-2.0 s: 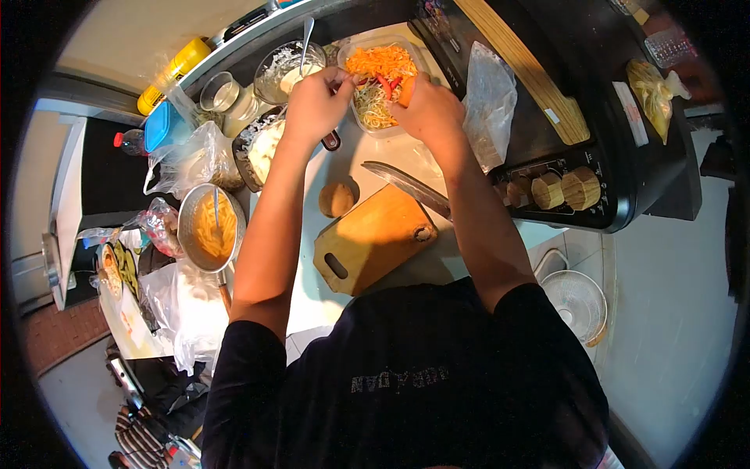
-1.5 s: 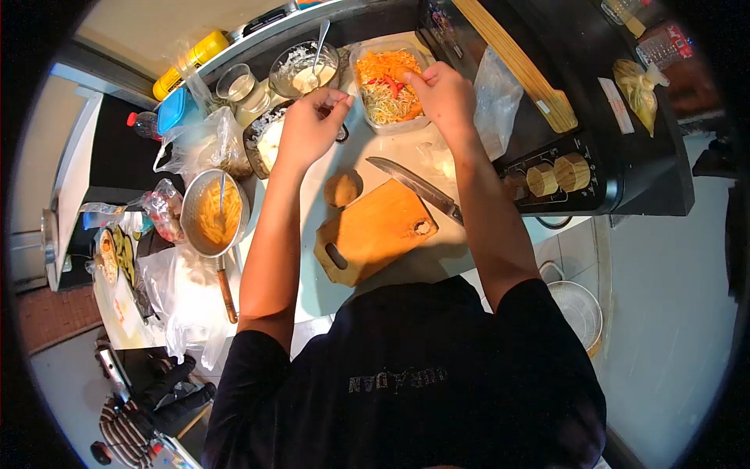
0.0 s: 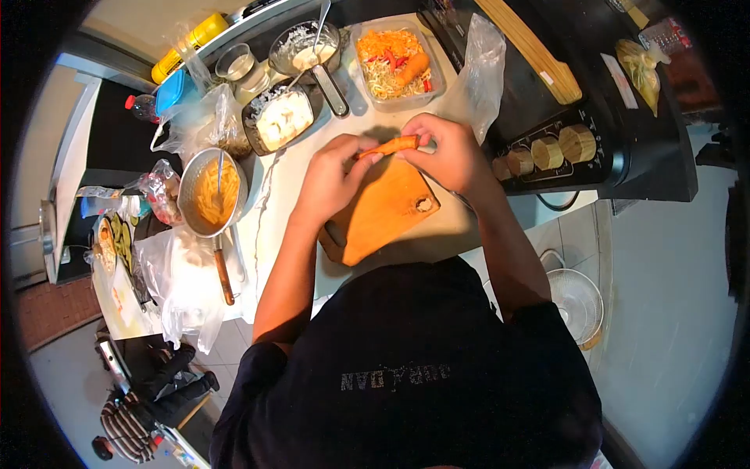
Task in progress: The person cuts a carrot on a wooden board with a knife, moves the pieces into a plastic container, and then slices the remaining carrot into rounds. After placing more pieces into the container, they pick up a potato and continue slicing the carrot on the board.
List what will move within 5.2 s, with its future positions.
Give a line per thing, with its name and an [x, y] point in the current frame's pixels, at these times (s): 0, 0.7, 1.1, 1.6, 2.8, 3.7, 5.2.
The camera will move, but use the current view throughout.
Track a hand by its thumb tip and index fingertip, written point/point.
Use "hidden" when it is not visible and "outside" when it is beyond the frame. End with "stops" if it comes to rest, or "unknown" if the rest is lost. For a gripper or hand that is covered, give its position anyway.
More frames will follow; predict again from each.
slender carrot: [390, 147] [383, 201] [384, 202] [385, 203] [391, 201] stops
kitchen knife: hidden [426, 165] [425, 182] [417, 202] [413, 203] stops
left hand: [376, 156]/[373, 137] [368, 200]/[363, 197] [377, 210]/[368, 201] [379, 211]/[372, 205] [386, 206]/[383, 197] stops
right hand: [402, 152]/[409, 131] [451, 194]/[464, 183] [451, 219]/[460, 219] [440, 234]/[446, 242] [437, 237]/[447, 244] [435, 240]/[444, 247] [430, 237]/[442, 244]

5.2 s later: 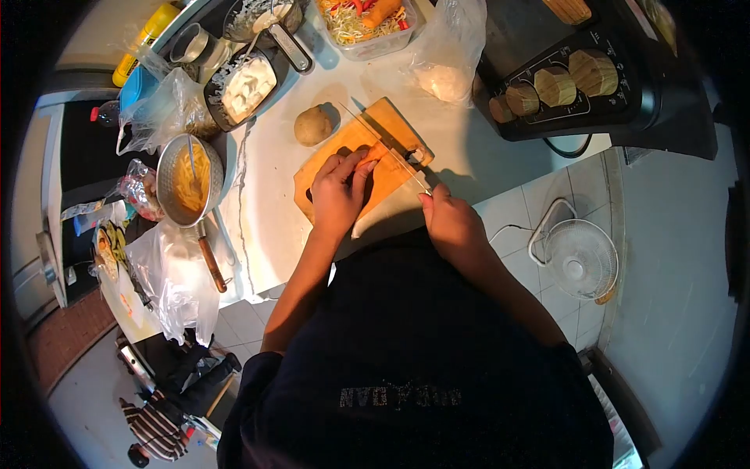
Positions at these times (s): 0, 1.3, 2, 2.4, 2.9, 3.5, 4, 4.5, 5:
right hand: [423, 193]/[438, 201] [426, 189]/[444, 193] [420, 181]/[430, 188] [419, 182]/[430, 190] [417, 184]/[428, 190] [415, 187]/[430, 192] [413, 185]/[430, 190] stops

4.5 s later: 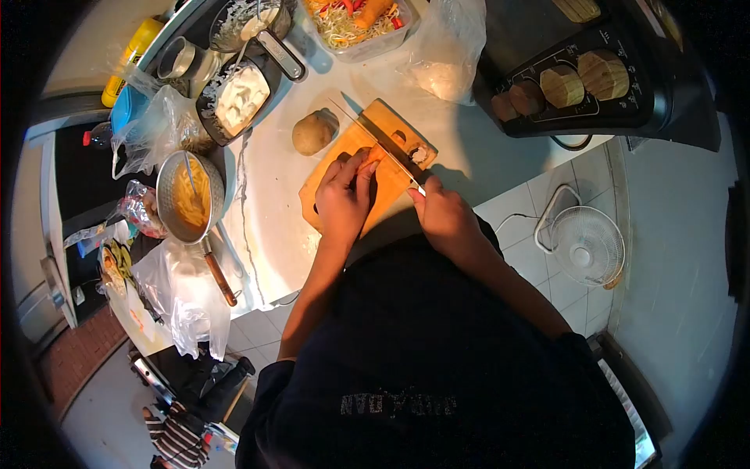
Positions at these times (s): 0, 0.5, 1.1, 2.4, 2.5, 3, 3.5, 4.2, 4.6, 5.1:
right hand: [413, 189]/[430, 192] [416, 185]/[434, 189] [420, 191]/[435, 195] [411, 184]/[430, 185] [409, 182]/[428, 185] [427, 184]/[447, 185] [424, 186]/[438, 189] [420, 189]/[434, 191] [418, 188]/[433, 189] [413, 188]/[432, 189]

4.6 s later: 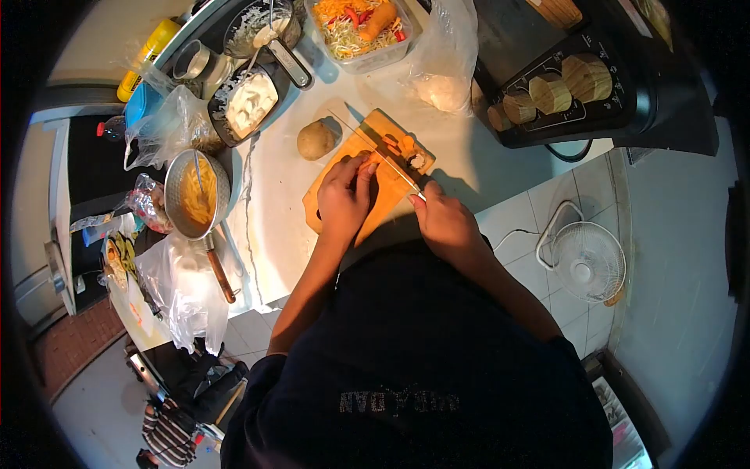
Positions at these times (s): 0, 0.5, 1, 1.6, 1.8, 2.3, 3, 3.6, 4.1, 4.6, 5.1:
right hand: [414, 195]/[429, 196] [410, 195]/[429, 197] [408, 188]/[427, 187] [417, 190]/[432, 194] [415, 190]/[430, 195] [412, 193]/[428, 195] [412, 191]/[428, 194] [410, 193]/[427, 195] [405, 192]/[424, 192] [399, 184]/[418, 184] [420, 200]/[438, 201]

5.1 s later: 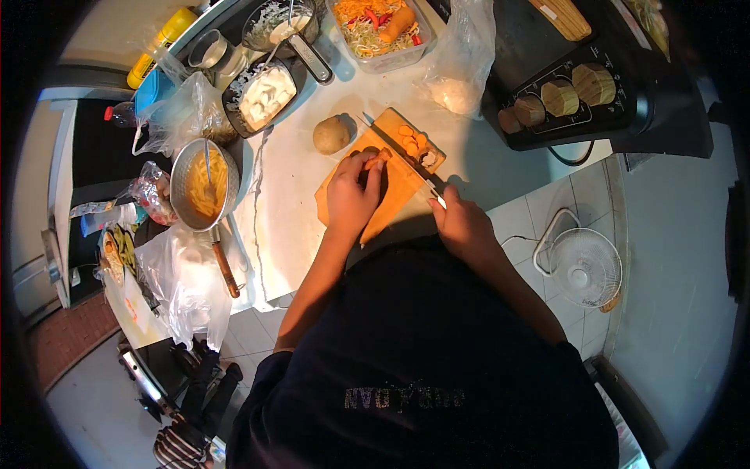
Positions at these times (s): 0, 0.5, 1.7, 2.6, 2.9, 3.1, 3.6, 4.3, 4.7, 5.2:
slender carrot: [377, 159] [374, 163] [377, 156] [383, 36] [396, 37] stops
kitchen knife: [411, 165] [413, 158] [448, 161] [464, 147] [460, 147] [457, 148] [449, 156] [411, 171] stops
small stack of carrot slices: hidden hidden hidden hidden hidden [407, 132] [390, 146] [392, 161] stops
left hand: [380, 161]/[374, 154] [375, 170]/[370, 157] [376, 165]/[373, 154] [379, 35]/[368, 19] [386, 84]/[381, 71] [402, 133]/[411, 118] [396, 149]/[387, 140] [380, 158]/[370, 158] [385, 143]/[379, 159] [387, 144]/[382, 159]
right hand: [432, 198]/[449, 199] [435, 186]/[451, 185] [464, 195]/[475, 197] [475, 179]/[484, 185] [469, 178]/[479, 183] [468, 181]/[477, 187] [462, 191]/[473, 195] [438, 204]/[445, 210] [432, 206]/[442, 216] [427, 210]/[437, 216]

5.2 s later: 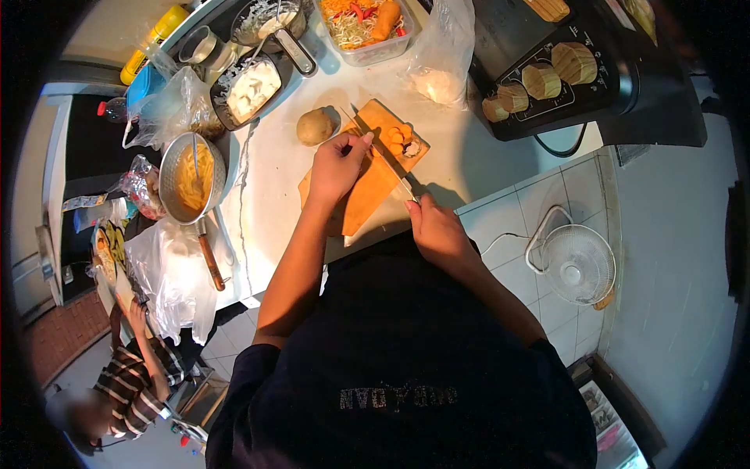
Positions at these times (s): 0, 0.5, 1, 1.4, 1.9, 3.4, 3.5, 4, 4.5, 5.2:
kitchen knife: [389, 163] [389, 162] [388, 160] [403, 173] [436, 150] [406, 173] [405, 173] [397, 172] stops
small stack of carrot slices: [370, 154] [369, 154] [371, 151] [370, 155] [391, 145] [371, 157] stops
left hand: [369, 134]/[365, 149] [370, 132]/[368, 147] [367, 131]/[362, 148] [374, 160]/[362, 151] [395, 152]/[384, 145] [371, 160]/[361, 152] [372, 161]/[363, 150] [363, 156]/[353, 147] [366, 138]/[362, 152] [369, 139]/[363, 151]
right hand: [409, 200]/[422, 207] [406, 199]/[421, 206] [403, 196]/[418, 201] [427, 210]/[442, 220] [454, 192]/[462, 204] [428, 207]/[443, 216] [428, 206]/[443, 215] [420, 206]/[434, 212] [414, 210]/[430, 215] [414, 208]/[429, 214]

